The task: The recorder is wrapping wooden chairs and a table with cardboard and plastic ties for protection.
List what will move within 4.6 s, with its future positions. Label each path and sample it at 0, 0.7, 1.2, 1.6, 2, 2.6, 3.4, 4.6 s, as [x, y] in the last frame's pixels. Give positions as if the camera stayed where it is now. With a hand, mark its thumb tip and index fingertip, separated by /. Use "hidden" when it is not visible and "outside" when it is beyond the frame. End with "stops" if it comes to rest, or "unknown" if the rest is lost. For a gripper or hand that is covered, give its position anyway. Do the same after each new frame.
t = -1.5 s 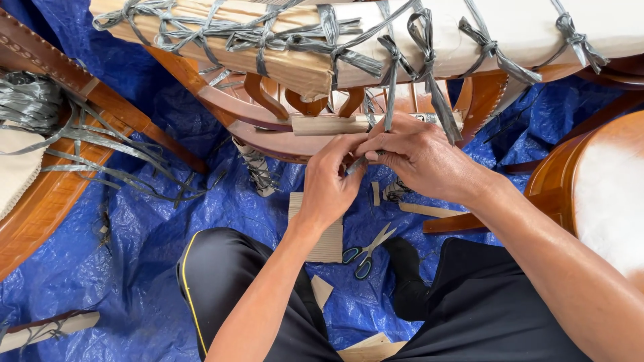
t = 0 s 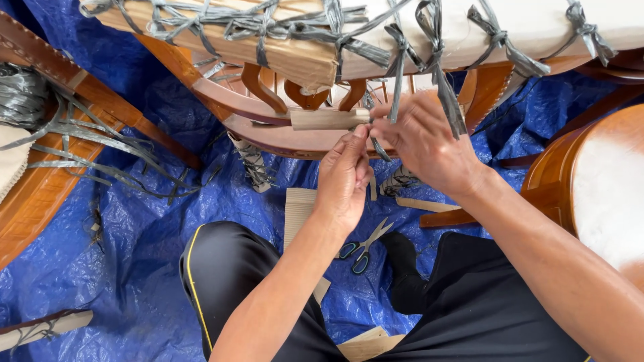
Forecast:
left hand: [360, 129]/[369, 137] [358, 145]/[358, 148] [371, 151]/[367, 154] [377, 123]/[375, 107] [371, 125]/[370, 119] [369, 132]/[373, 121] [372, 134]/[373, 128] [368, 140]/[370, 127]
right hand: [378, 137]/[378, 128] [390, 81]/[395, 78] [375, 151]/[368, 128] [385, 153]/[375, 134] [388, 149]/[379, 138] [374, 159]/[376, 152] [382, 134]/[388, 132] [378, 135]/[377, 133]

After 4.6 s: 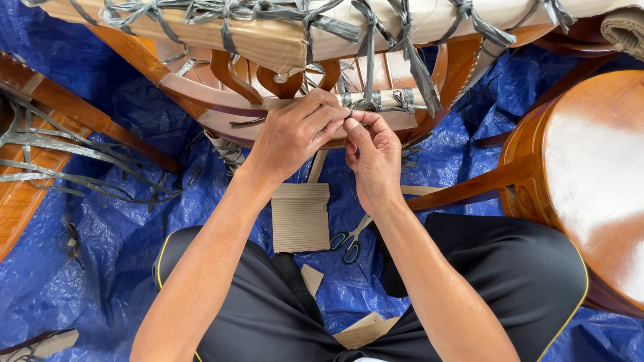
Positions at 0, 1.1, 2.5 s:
left hand: [341, 125]/[342, 112] [308, 111]/[302, 105] [291, 109]/[286, 93]
right hand: [351, 120]/[350, 118] [334, 160]/[346, 149] [378, 171]/[378, 158]

